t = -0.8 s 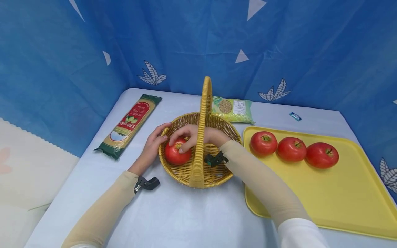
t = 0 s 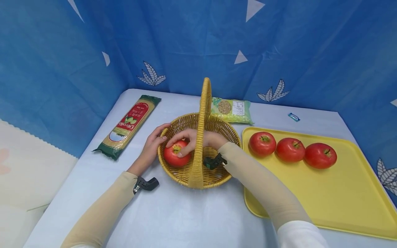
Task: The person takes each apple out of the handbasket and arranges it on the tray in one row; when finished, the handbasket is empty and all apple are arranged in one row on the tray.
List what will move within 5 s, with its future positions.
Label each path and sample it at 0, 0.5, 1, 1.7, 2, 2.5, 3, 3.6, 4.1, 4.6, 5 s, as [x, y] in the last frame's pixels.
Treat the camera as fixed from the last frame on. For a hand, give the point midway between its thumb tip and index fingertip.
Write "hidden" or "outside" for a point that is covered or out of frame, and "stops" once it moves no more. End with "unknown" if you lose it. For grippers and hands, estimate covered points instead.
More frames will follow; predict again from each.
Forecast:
red apple: [177, 154] [179, 160] [179, 161] [181, 162] [180, 162] [183, 156] [192, 147] [225, 132] [256, 130] [300, 128] [334, 136]
right hand: [171, 152] [170, 157] [171, 159] [173, 161] [173, 161] [175, 155] [186, 147] [220, 133] [253, 129] [300, 125] [337, 129]

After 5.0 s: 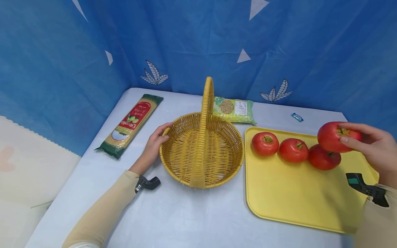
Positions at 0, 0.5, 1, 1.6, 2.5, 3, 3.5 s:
red apple: [339, 137] [358, 147] [365, 152] [357, 158] [355, 159] [356, 163] [354, 162]
right hand: [342, 130] [366, 139] [372, 145] [360, 150] [359, 152] [364, 157] [362, 157]

